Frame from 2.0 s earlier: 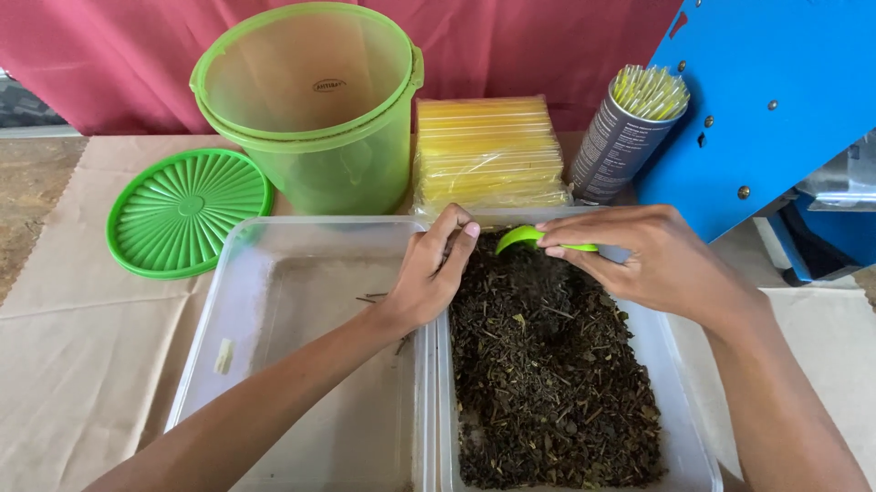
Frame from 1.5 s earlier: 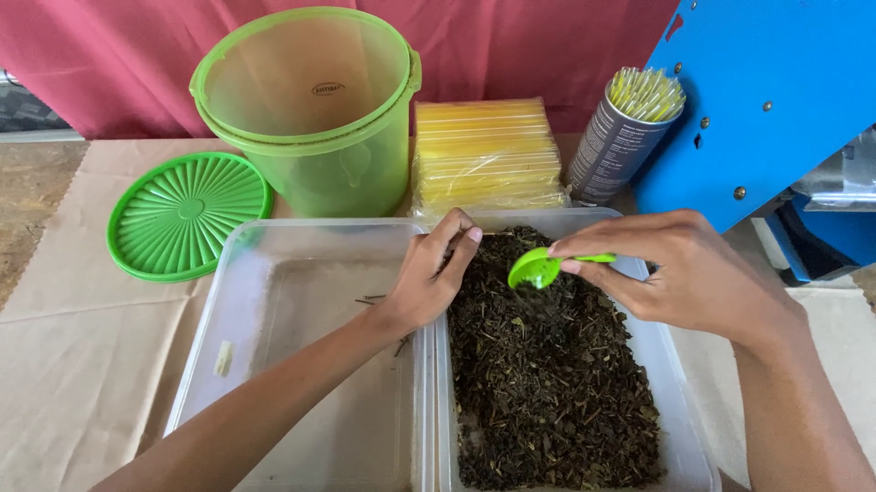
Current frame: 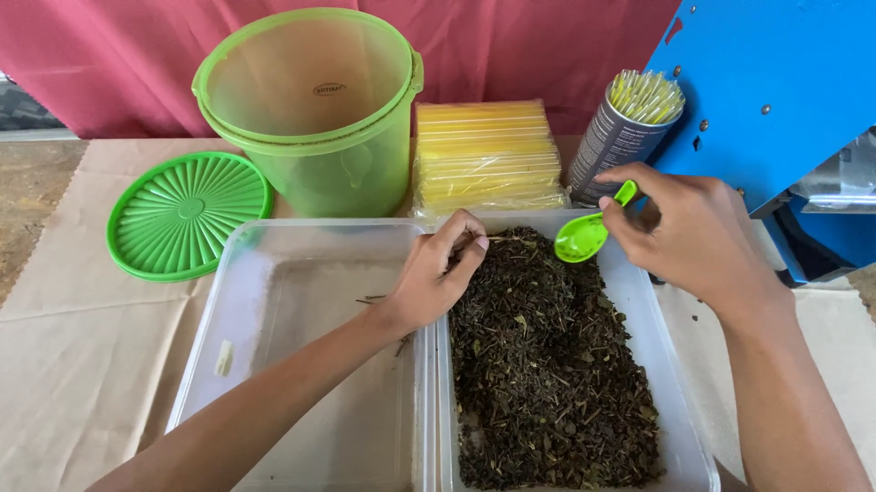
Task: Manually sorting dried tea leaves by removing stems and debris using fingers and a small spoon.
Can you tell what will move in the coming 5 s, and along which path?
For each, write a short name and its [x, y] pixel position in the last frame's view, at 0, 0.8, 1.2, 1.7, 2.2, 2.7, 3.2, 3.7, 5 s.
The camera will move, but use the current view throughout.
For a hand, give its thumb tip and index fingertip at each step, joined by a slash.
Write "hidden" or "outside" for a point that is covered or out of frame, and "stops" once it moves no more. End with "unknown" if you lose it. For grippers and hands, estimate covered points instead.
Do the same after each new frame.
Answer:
green plastic spoon: [594, 227] [591, 255] [587, 266] [588, 256] stops
small bunch of tea stems: [494, 238] [498, 241] [501, 241] [501, 243] [501, 243] [500, 244] [501, 243] [502, 245] [517, 259]
left hand: [483, 243]/[484, 247] [486, 245]/[485, 251] [488, 247]/[487, 251] [485, 249]/[487, 252] [488, 248]/[489, 251] [486, 247]/[488, 252] [488, 247]/[489, 251] [488, 247]/[489, 252] [503, 263]/[508, 253]
right hand: [609, 204]/[598, 184] [584, 232]/[591, 204] [572, 263]/[576, 258] [557, 318]/[555, 299] [568, 277]/[562, 271] [568, 267]/[551, 259] [574, 261]/[580, 265] [563, 265]/[561, 268] [536, 265]/[526, 266]

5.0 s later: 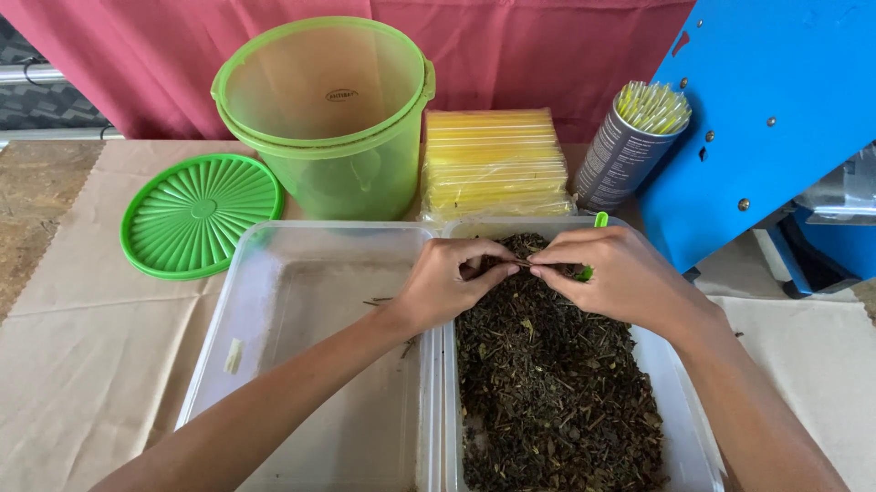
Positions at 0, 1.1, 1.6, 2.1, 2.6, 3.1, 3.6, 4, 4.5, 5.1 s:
green plastic spoon: [590, 268] [590, 268] [590, 268] [590, 268] [590, 268] [590, 268] [590, 268] [607, 214] [611, 266] [614, 238]
small bunch of tea stems: [523, 264] [507, 249] [422, 261] [392, 299] [405, 311] [406, 322] [406, 322] hidden hidden hidden
left hand: [510, 267]/[515, 256] [496, 256]/[501, 247] [407, 283]/[414, 260] [373, 312]/[375, 307] [399, 305]/[397, 299] [514, 254]/[515, 250] [533, 230]/[537, 232] [534, 253]/[539, 252] [539, 265]/[539, 263] [536, 267]/[537, 267]
right hand: [543, 269]/[533, 270] [515, 252]/[507, 247] [423, 272]/[421, 263] [391, 309]/[381, 303] [418, 298]/[414, 296] [516, 260]/[514, 246] [576, 238]/[599, 240] [588, 204]/[586, 204] [586, 253]/[583, 235] [590, 224]/[592, 243]

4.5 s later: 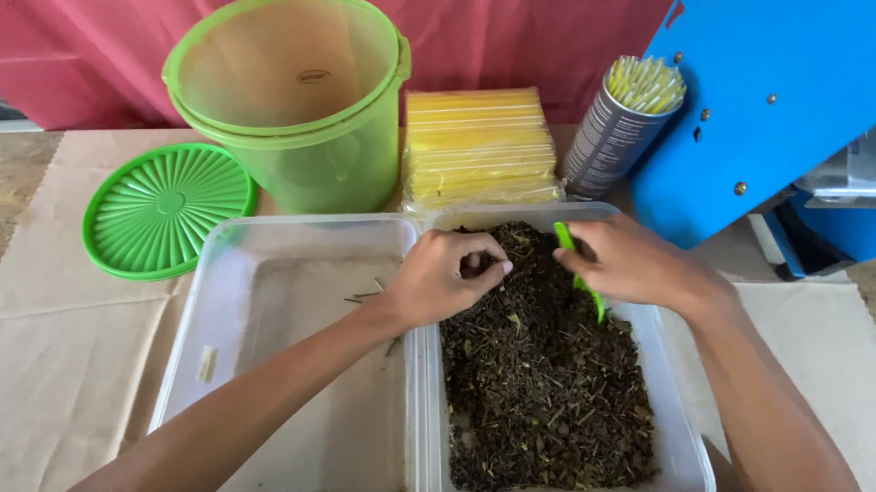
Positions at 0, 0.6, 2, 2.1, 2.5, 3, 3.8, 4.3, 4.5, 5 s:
green plastic spoon: [579, 273] [574, 251] [557, 276] [562, 284] [573, 422] [544, 389] [543, 285] [565, 263] [566, 280] [551, 467]
left hand: [506, 271]/[507, 267] [504, 272]/[506, 271] [499, 260]/[505, 264] [500, 261]/[505, 263] [498, 265]/[504, 265] [499, 267]/[504, 268] [495, 256]/[501, 259] [496, 257]/[499, 258] [492, 256]/[500, 255] [499, 259]/[502, 258]
right hand: [560, 252]/[559, 231] [561, 224]/[564, 243] [559, 218]/[558, 232] [564, 221]/[563, 232] [552, 397]/[554, 415] [546, 409]/[536, 408] [544, 280]/[533, 272] [580, 234]/[581, 227] [588, 262]/[580, 251] [570, 475]/[548, 487]

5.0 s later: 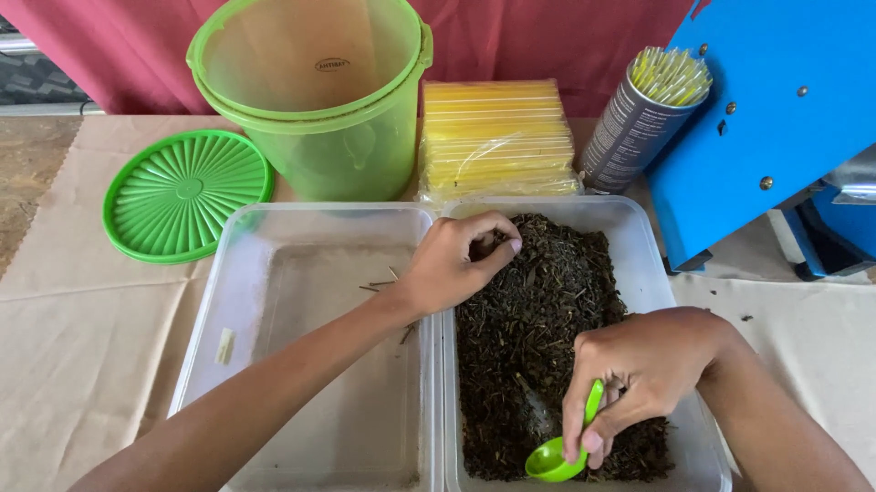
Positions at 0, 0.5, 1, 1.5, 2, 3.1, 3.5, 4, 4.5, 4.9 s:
green plastic spoon: [571, 441] [560, 448] [521, 372] [544, 331] [579, 256] [645, 267] [630, 266] [612, 241] [622, 276] [613, 289]
left hand: [518, 244]/[521, 243] [517, 249]/[520, 248] [512, 250]/[518, 250] [514, 251]/[520, 248] [511, 234]/[515, 235] [522, 271]/[525, 264] [518, 270]/[526, 267] [509, 259]/[512, 257] [511, 256]/[525, 238] [514, 254]/[523, 251]
right hand: [588, 451]/[563, 464] [571, 452]/[560, 450] [541, 369]/[513, 365] [560, 339]/[539, 332] [602, 254]/[586, 258] [643, 251]/[656, 279] [635, 258]/[632, 265] [621, 242]/[614, 234] [605, 293]/[603, 295] [628, 306]/[603, 291]

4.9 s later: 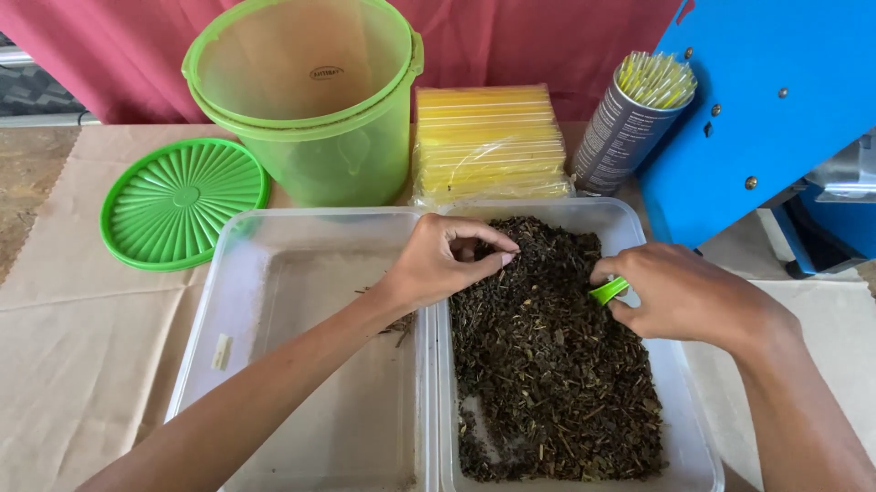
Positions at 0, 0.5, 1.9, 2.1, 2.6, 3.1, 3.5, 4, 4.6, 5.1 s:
green plastic spoon: [608, 290] [571, 308] [596, 231] [597, 231] [592, 225] [587, 220] [584, 216] [582, 215] [579, 215] [574, 212]
left hand: [509, 256]/[517, 252] [512, 255]/[516, 250] [512, 258]/[512, 249] [509, 252]/[512, 247] [505, 259]/[496, 233] [500, 255]/[489, 241] stops
right hand: [623, 305]/[598, 291] [567, 324]/[549, 310] [611, 247]/[606, 218] [612, 246]/[606, 217] [606, 240]/[595, 211] [605, 231]/[592, 204] [606, 227]/[588, 203] stops

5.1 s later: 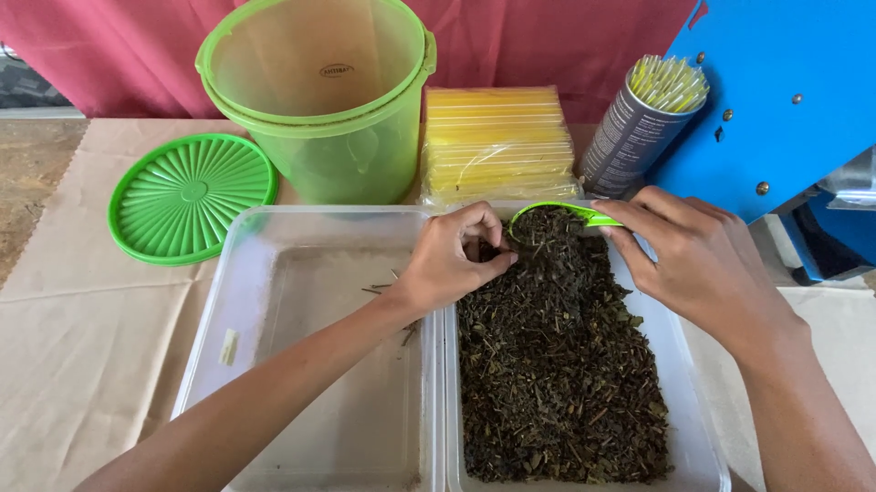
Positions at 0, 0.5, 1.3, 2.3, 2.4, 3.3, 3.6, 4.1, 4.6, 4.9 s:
green plastic spoon: [584, 215] [582, 216] [579, 216] [606, 221] [605, 219] [608, 225] [609, 227] [612, 226] [609, 237] [603, 256]
thin brown tea stems: hidden hidden hidden [513, 247] [514, 247] [520, 237] [515, 228] [522, 247] [506, 236] [521, 238]
left hand: [514, 257]/[497, 247] [513, 257]/[498, 247] [514, 257]/[497, 248] [507, 254]/[515, 231] [504, 252]/[524, 245] [512, 240]/[519, 229] [509, 225]/[498, 245] [513, 248]/[521, 244] [505, 220]/[497, 247] [513, 241]/[516, 235]
right hand: [613, 231]/[596, 204] [613, 227]/[599, 205] [620, 233]/[598, 209] [642, 218]/[635, 194] [650, 214]/[638, 196] [618, 218]/[612, 214] [620, 212]/[633, 215] [622, 211]/[635, 211] [622, 217]/[623, 221] [600, 245]/[622, 266]

